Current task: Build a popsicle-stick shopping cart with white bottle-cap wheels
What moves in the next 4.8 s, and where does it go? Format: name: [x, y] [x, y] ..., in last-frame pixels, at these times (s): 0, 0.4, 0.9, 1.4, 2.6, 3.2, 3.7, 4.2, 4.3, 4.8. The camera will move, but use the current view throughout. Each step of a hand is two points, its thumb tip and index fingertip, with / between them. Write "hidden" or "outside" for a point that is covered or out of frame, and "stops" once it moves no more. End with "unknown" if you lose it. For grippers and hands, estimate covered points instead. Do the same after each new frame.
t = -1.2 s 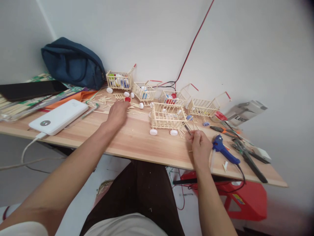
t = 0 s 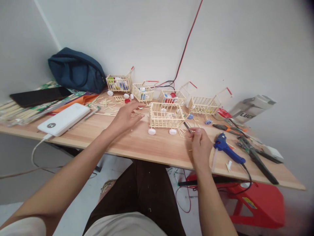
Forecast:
left hand: [143, 115]/[145, 107] [142, 115]/[148, 103] [140, 115]/[147, 110] [146, 116]/[150, 117] [147, 117]/[151, 116] [139, 112]/[147, 106] [137, 110]/[146, 103] [154, 124]/[158, 114] [153, 122]/[158, 116] [151, 120]/[156, 118]
right hand: [199, 130]/[190, 131] [197, 128]/[192, 127] [182, 119]/[184, 118] [182, 118]/[184, 126] [187, 119]/[187, 123] [186, 123]/[185, 121] [174, 111]/[172, 114] [170, 113]/[170, 116] [170, 114]/[171, 117] [179, 115]/[177, 117]

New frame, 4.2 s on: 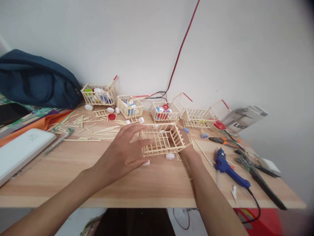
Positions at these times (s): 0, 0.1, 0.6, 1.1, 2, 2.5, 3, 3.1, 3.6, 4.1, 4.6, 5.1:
empty stick cart with white wheels: [161, 142] [162, 142] [161, 141] [162, 142] [160, 141] [163, 144] [164, 144] [164, 144] [161, 140] [160, 133] [162, 125] [161, 128]
long stick cart with red handle: [199, 119] [199, 119] [199, 119] [204, 118] [224, 128] stops
small stick cart with red, white and blue items: [164, 112] [164, 112] [164, 112] [164, 112] [164, 112] [179, 114] [184, 115] stops
left hand: [146, 157]/[152, 143] [145, 154]/[151, 145] [142, 150]/[149, 147] [143, 153]/[150, 148] [142, 152]/[149, 148] [142, 151]/[148, 149] [144, 152]/[148, 153] [145, 152]/[148, 154] [142, 146]/[147, 148] [140, 128]/[148, 129] [146, 114]/[156, 109] [140, 123]/[150, 107]
right hand: [164, 132]/[165, 134] [164, 132]/[165, 134] [175, 134]/[172, 135] [190, 120]/[189, 114] [181, 110]/[180, 116] [199, 110]/[199, 115] [201, 112]/[200, 116] [202, 112]/[200, 117] [201, 122]/[199, 127] [180, 136]/[177, 132] [176, 132]/[176, 134] [178, 131]/[178, 134]

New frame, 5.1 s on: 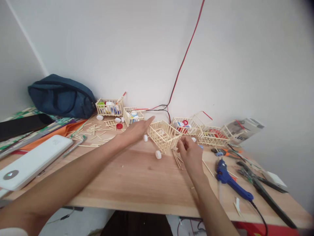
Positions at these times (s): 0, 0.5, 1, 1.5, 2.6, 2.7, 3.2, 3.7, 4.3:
empty stick cart with white wheels: [164, 137] [163, 133] [163, 130] [162, 128] [158, 126] stops
small stick cart with white and blue items: [133, 117] [130, 120] [129, 121] stops
left hand: [145, 132]/[154, 118] [138, 138]/[141, 142] [135, 141]/[137, 144] [131, 141]/[133, 144] [131, 141]/[134, 144] [131, 141]/[134, 144] [149, 143]/[149, 135] [144, 134]/[149, 130] [146, 139]/[151, 120]
right hand: [179, 140]/[179, 143] [178, 138]/[177, 139] [177, 133]/[176, 135] [175, 132]/[174, 135] [168, 133]/[168, 137] [169, 134]/[169, 136] [172, 137]/[170, 135] [167, 142]/[166, 140] [168, 130]/[166, 123]

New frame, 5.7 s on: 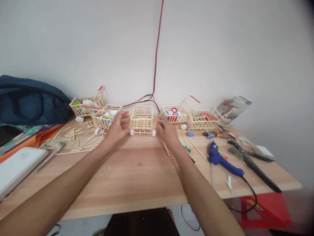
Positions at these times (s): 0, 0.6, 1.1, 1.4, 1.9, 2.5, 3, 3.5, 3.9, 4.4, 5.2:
left hand: [132, 129]/[129, 114] [135, 121]/[135, 120] [134, 120]/[133, 120] [134, 120]/[133, 120] [135, 121]/[134, 121] [134, 125]/[133, 111] [129, 131]/[133, 114] [130, 127]/[136, 120] [131, 125]/[137, 124] [132, 126]/[138, 118] [90, 140]/[85, 153]
right hand: [158, 126]/[156, 123] [153, 120]/[152, 117] unknown

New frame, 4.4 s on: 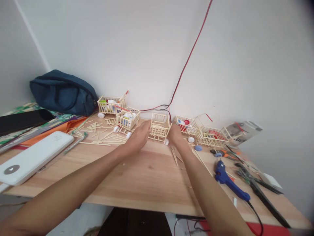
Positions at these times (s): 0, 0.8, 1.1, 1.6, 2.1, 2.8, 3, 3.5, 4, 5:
left hand: [150, 130]/[156, 123] [118, 135]/[111, 145] [111, 142]/[113, 144] [105, 145]/[112, 142] [109, 145]/[113, 146] [109, 148]/[112, 150] [107, 149]/[113, 148] [90, 147]/[96, 147] [99, 144]/[104, 145] [145, 137]/[146, 139]
right hand: [166, 129]/[165, 129] [180, 139]/[175, 139] [181, 141]/[174, 145] [183, 141]/[176, 146] [180, 141]/[174, 148] [179, 141]/[173, 149] [178, 142]/[173, 149] [179, 142]/[174, 148] [178, 142]/[172, 149] [168, 138]/[164, 134]

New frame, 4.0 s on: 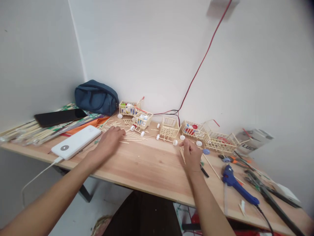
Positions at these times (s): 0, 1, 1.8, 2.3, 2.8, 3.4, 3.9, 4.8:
thin wooden stick: hidden [168, 133] [173, 122] stops
left hand: [120, 137]/[123, 139] [159, 132]/[159, 135] [162, 120]/[165, 121] [162, 121]/[165, 120] [163, 122]/[166, 122] stops
right hand: [186, 140]/[180, 147] [178, 136]/[174, 133] [182, 123]/[181, 124] [183, 124]/[182, 126] stops

